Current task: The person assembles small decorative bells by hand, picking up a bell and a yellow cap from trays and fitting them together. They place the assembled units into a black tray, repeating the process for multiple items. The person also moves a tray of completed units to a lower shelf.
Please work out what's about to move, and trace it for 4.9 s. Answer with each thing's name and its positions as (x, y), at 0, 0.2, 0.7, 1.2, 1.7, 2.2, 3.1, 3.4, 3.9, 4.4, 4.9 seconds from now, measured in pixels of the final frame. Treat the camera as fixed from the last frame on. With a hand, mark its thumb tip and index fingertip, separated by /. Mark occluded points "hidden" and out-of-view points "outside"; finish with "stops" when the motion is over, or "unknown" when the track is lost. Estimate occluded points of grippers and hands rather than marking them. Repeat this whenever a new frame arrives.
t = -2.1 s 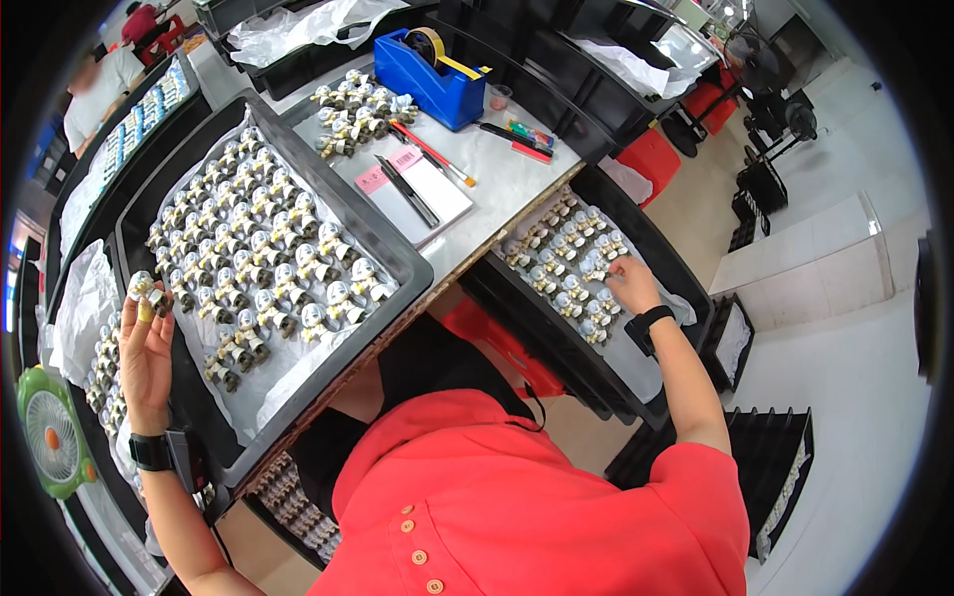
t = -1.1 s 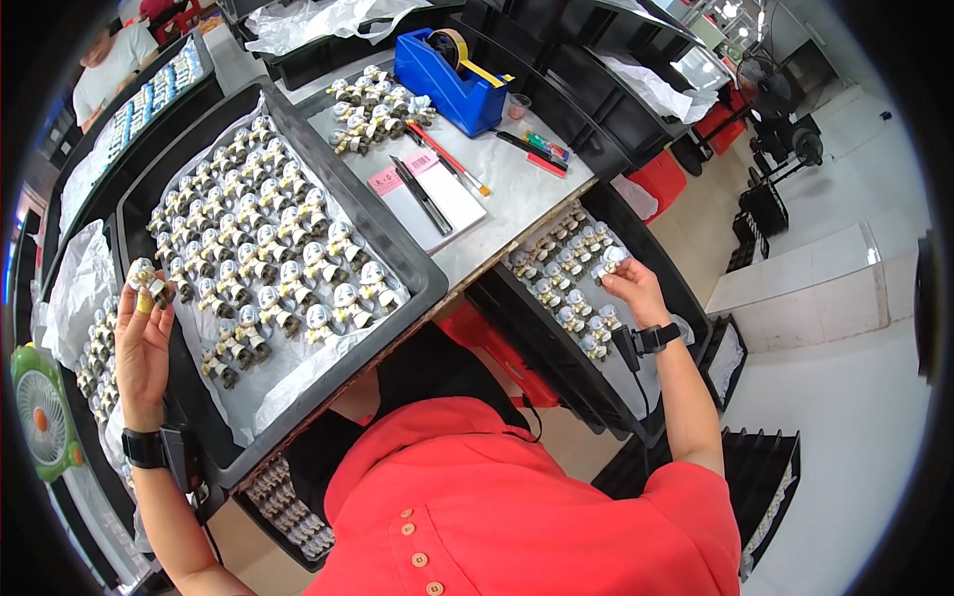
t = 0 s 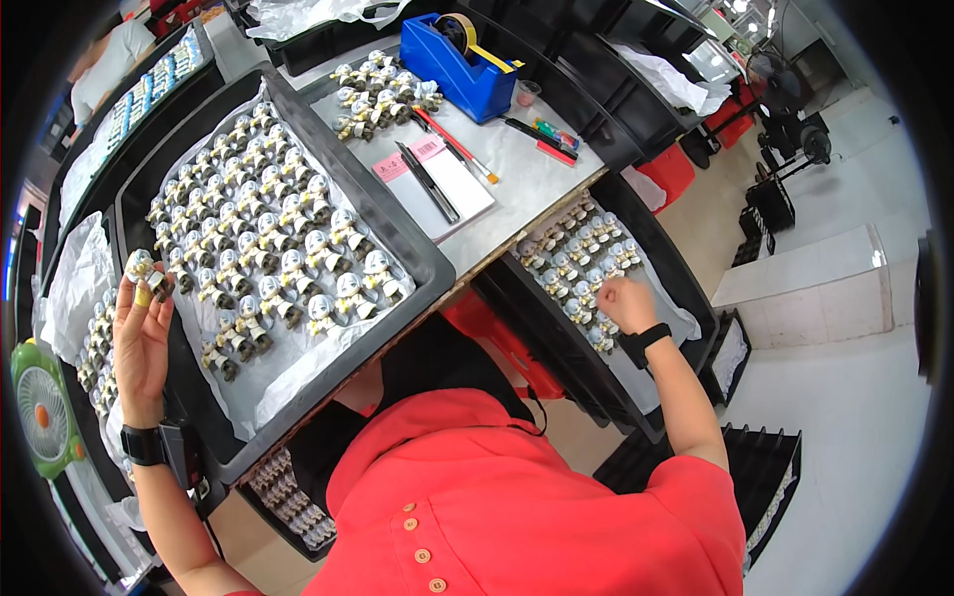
right hand: (599, 305)/(605, 297) (587, 324)/(591, 313) (591, 319)/(600, 320) (584, 326)/(594, 319) (568, 295)/(570, 284) (570, 295)/(572, 283) (564, 300)/(569, 289) (563, 294)/(569, 287) (586, 268)/(594, 265) (595, 261)/(595, 258) (586, 270)/(593, 261)

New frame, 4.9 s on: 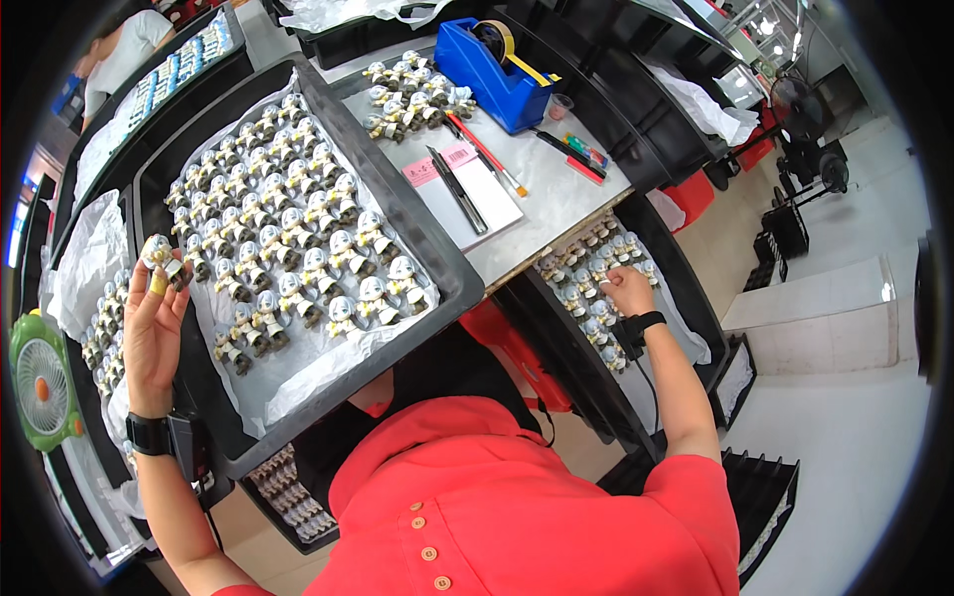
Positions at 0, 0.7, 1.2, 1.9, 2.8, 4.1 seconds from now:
white and gold figurine: (164, 259) (175, 248) (184, 253) (190, 251) (176, 236) (173, 229)
left hand: (154, 280)/(159, 245) (178, 264)/(172, 230) (185, 270)/(174, 221) (193, 275)/(178, 219) (179, 259)/(168, 213) (163, 255)/(156, 215)
right hand: (603, 286)/(610, 278) (612, 285)/(614, 277) (610, 280)/(614, 271) (610, 282)/(616, 273) (197, 224)/(192, 199) (181, 244)/(177, 207)

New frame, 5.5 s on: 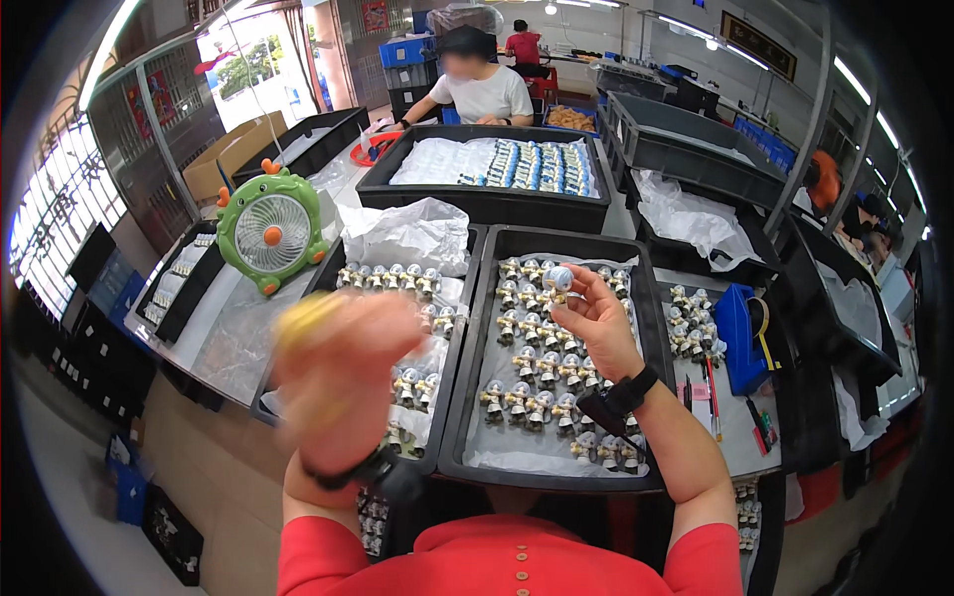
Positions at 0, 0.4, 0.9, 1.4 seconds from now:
white and gold figurine: (559, 286) (559, 291) (554, 297) (543, 307)
left hand: (351, 359)/(359, 312) (528, 316)/(535, 304) (522, 320)/(527, 309) (522, 326)/(529, 315)
right hand: (556, 311)/(562, 268) (557, 311)/(561, 271) (552, 314)/(555, 279) (545, 324)/(545, 290)

